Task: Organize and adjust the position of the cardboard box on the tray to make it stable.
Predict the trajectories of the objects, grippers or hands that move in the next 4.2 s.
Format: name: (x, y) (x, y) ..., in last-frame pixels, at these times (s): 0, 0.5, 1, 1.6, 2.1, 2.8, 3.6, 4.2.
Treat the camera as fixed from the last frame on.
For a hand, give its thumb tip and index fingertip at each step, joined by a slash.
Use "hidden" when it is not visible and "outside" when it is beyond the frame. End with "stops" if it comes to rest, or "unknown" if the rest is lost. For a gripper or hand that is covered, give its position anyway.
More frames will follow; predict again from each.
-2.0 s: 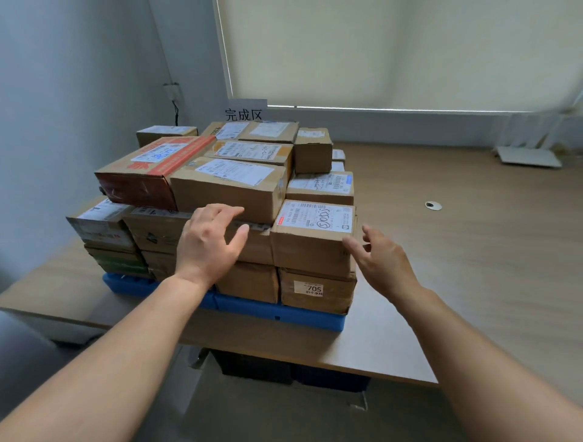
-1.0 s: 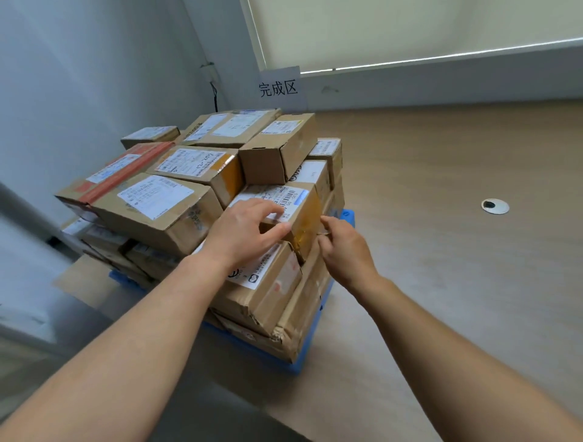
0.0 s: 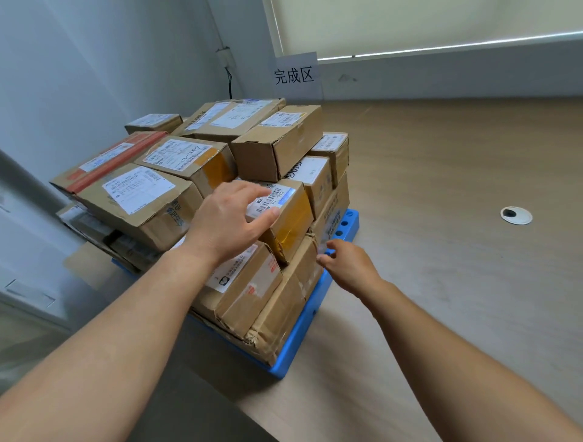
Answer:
flat cardboard box with black printed side: (330, 215) (330, 215) (335, 209) (342, 212) (329, 224) stops
left hand: (278, 205)/(271, 189) (357, 245)/(333, 217) (350, 241)/(319, 216) (350, 231)/(323, 208) (297, 201)/(286, 177) (282, 231)/(269, 200) (251, 229)/(248, 199) (179, 348)/(210, 252)
right hand: (318, 251)/(325, 242) (361, 205)/(362, 197) (348, 195)/(343, 179) (354, 198)/(348, 188) (352, 201)/(347, 183) (315, 273)/(324, 255) (302, 280)/(315, 263) (228, 302)/(261, 247)

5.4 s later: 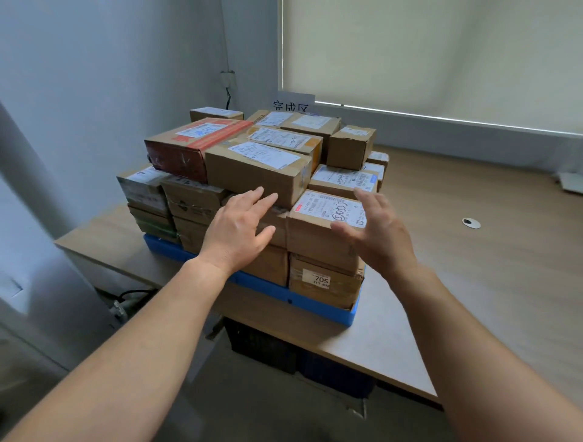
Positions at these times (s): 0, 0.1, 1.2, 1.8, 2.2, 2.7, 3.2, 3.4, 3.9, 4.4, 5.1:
left hand: (272, 224)/(273, 189) (262, 211)/(261, 174) (221, 173)/(226, 150) (157, 133)/(150, 114) (151, 135)/(160, 134) (149, 130)/(157, 125) (168, 108)/(169, 102) (178, 104)/(180, 100) (197, 106)/(207, 112) (177, 105)/(183, 97) (117, 162)/(111, 146)
right hand: (333, 219)/(354, 183) (315, 207)/(333, 172) (284, 181)/(290, 164) (209, 153)/(229, 124) (194, 152)/(204, 133) (188, 145)/(204, 130) (220, 108)/(232, 99) (224, 102)/(233, 98) (228, 107)/(232, 115) (208, 103)/(217, 99) (129, 166)/(142, 173)

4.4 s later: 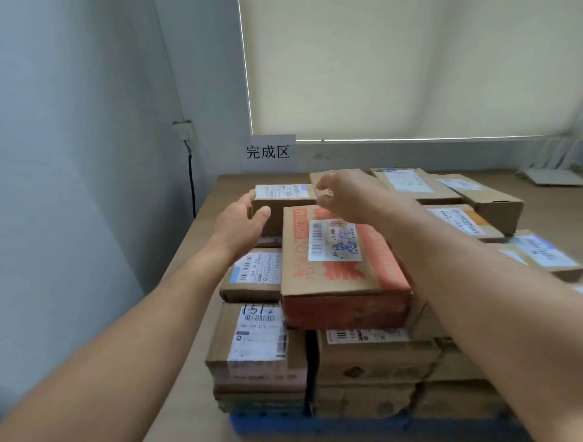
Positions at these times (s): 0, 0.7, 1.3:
left hand: (265, 205)/(256, 188) (235, 349)/(195, 315) (234, 347)/(241, 356)
right hand: (321, 194)/(317, 182) (339, 379)/(349, 375) (332, 373)/(335, 377)

